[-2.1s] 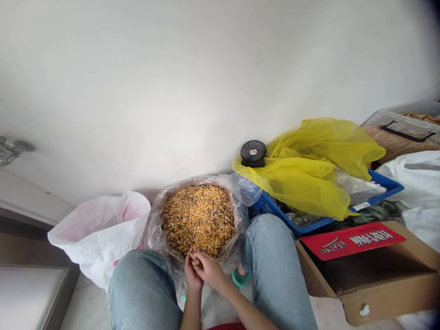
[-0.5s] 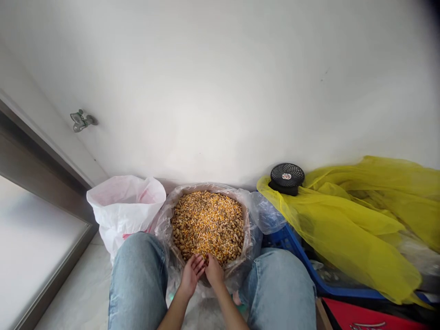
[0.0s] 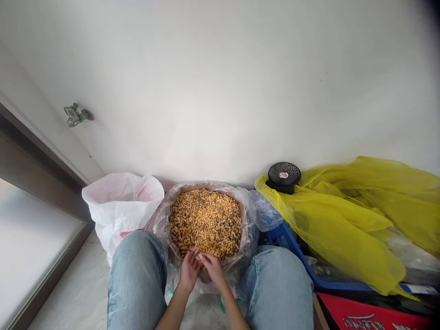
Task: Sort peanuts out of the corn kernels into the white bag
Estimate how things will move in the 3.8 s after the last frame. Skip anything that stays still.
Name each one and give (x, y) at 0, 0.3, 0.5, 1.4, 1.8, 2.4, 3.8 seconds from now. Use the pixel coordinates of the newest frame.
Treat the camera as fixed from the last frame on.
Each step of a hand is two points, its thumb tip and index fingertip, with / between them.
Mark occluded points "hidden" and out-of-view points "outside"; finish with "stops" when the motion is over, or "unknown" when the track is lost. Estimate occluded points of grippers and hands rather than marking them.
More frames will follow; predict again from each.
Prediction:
right hand: (204, 253)/(201, 254) (208, 262)/(206, 259) unknown

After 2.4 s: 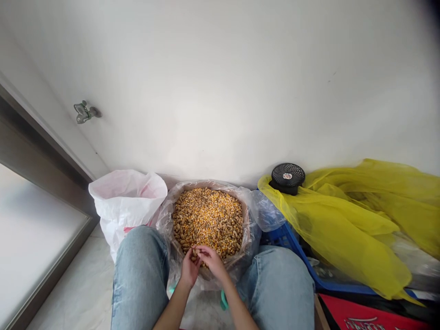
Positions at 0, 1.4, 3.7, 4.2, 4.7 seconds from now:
handful of peanuts: (195, 257) (195, 256) (188, 242) (141, 192) hidden
left hand: (193, 250)/(194, 247) (193, 249)/(193, 247) (185, 235)/(183, 233) (165, 205)/(168, 204) (194, 247)/(196, 246)
right hand: (202, 252)/(197, 247) (214, 246)/(212, 246) (206, 251)/(203, 248) (213, 248)/(210, 247) (215, 249)/(210, 234)

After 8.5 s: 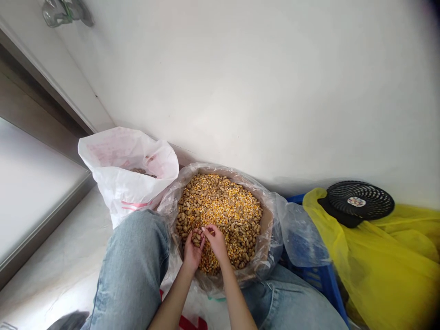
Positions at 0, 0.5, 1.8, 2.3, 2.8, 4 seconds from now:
right hand: (204, 228)/(202, 229) (206, 226)/(203, 223) (201, 223)/(197, 219) (198, 225)/(192, 221) (202, 223)/(201, 224) (202, 227)/(199, 224)

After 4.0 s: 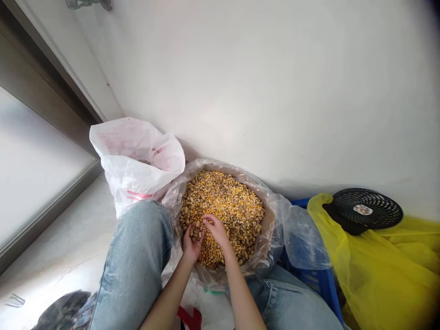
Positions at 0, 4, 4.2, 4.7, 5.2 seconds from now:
left hand: (193, 227)/(193, 224) (194, 230)/(198, 228) (194, 231)/(198, 228) (195, 232)/(199, 229) (199, 235)/(203, 233)
right hand: (206, 222)/(202, 219) (209, 254)/(204, 248) (220, 251)/(218, 245) (236, 258)/(234, 250) (223, 250)/(219, 242)

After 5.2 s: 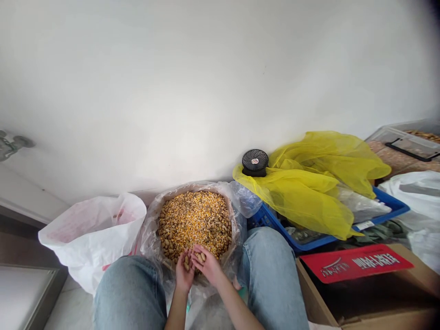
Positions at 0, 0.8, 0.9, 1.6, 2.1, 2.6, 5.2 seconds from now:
handful of peanuts: (186, 263) (182, 260) (178, 260) (175, 264) (175, 263) (185, 264) hidden
left hand: (185, 255)/(186, 251) (179, 255)/(178, 253) (174, 254)/(174, 252) (172, 258)/(170, 255) (172, 259)/(171, 256) (183, 257)/(184, 254) unknown
right hand: (201, 248)/(197, 246) (199, 248)/(196, 246) (202, 259)/(198, 252) (190, 271)/(184, 270) (197, 260)/(196, 255) (185, 263)/(184, 258) (207, 267)/(206, 268)

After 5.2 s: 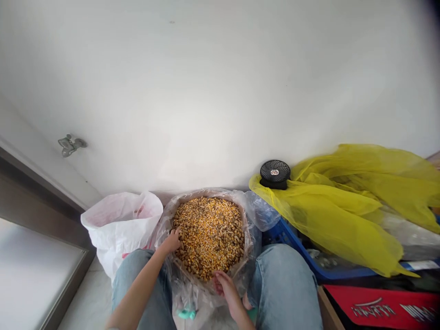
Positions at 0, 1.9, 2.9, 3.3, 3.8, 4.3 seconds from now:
right hand: (216, 272)/(215, 274) (222, 267)/(217, 266) (224, 256)/(219, 256) (225, 255)/(220, 254) (228, 261)/(225, 261) (227, 262)/(223, 261)

